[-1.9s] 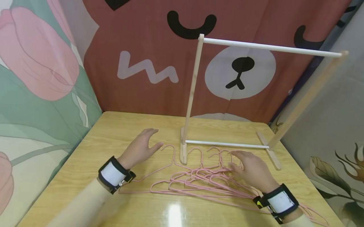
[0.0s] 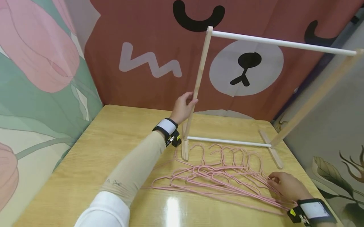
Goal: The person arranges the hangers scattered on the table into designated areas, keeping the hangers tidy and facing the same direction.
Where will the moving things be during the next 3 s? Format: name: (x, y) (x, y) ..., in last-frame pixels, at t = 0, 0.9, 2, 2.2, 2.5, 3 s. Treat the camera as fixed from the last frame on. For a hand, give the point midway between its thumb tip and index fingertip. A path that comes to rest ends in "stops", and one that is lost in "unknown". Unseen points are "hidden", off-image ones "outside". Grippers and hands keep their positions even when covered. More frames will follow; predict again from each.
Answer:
pink wire hanger: (263, 187) (267, 187) (270, 186) (272, 185) (273, 185) (278, 184)
right hand: (269, 181) (282, 186) (292, 180) (293, 180) (295, 178) (306, 177)

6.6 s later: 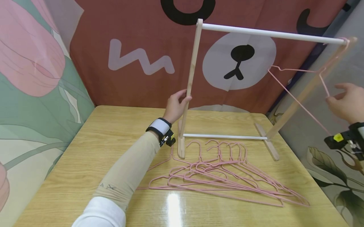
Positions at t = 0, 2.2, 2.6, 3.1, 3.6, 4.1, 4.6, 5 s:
pink wire hanger: (249, 178) (249, 178) (249, 178) (249, 178) (249, 177) (251, 175) (249, 170) (250, 169)
right hand: (340, 90) (263, 173) (263, 173) (266, 175) (269, 177) (271, 176) (274, 171) (278, 170)

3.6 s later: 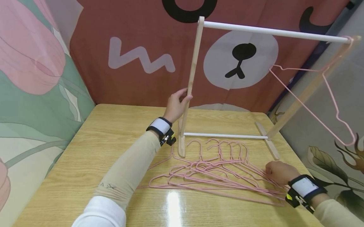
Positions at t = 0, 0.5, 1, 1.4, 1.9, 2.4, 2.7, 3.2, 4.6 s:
pink wire hanger: (250, 177) (252, 174) (250, 169) (251, 168) (251, 165) (255, 155) (260, 144) (266, 126) (316, 79)
right hand: (270, 176) (272, 175) (274, 171) (279, 169) (280, 165) (287, 155) (290, 145) (298, 133) (346, 82)

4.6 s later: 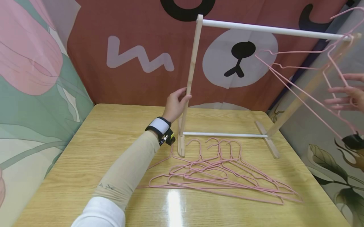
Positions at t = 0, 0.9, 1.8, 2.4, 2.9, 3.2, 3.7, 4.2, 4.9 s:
pink wire hanger: (316, 77) (305, 89) (302, 89) stops
right hand: (347, 80) (330, 86) (321, 94) (322, 96) (325, 95) (331, 89) (306, 101) (275, 136) (264, 166)

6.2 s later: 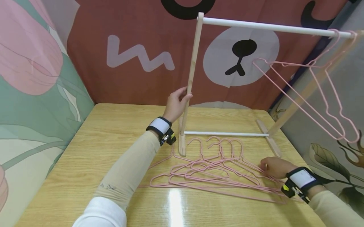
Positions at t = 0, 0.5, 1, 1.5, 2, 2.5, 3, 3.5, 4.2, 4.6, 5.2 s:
pink wire hanger: (243, 174) (242, 169) (244, 166) (244, 165) (246, 163) (247, 161) (250, 156) (258, 129) (293, 87) (303, 71) (298, 73)
right hand: (265, 173) (266, 169) (271, 167) (274, 166) (278, 165) (281, 160) (286, 155) (295, 136) (322, 96) (330, 81) (321, 77)

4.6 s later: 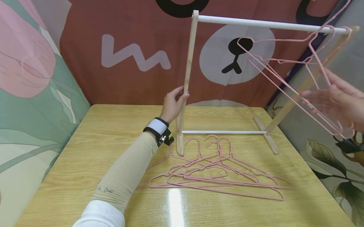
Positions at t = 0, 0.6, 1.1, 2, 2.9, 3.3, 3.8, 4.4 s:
pink wire hanger: (299, 68) (294, 70) (292, 76) (287, 82) (283, 84) stops
right hand: (326, 77) (317, 74) (313, 78) (309, 86) (302, 92) (300, 93) (301, 93) (297, 102)

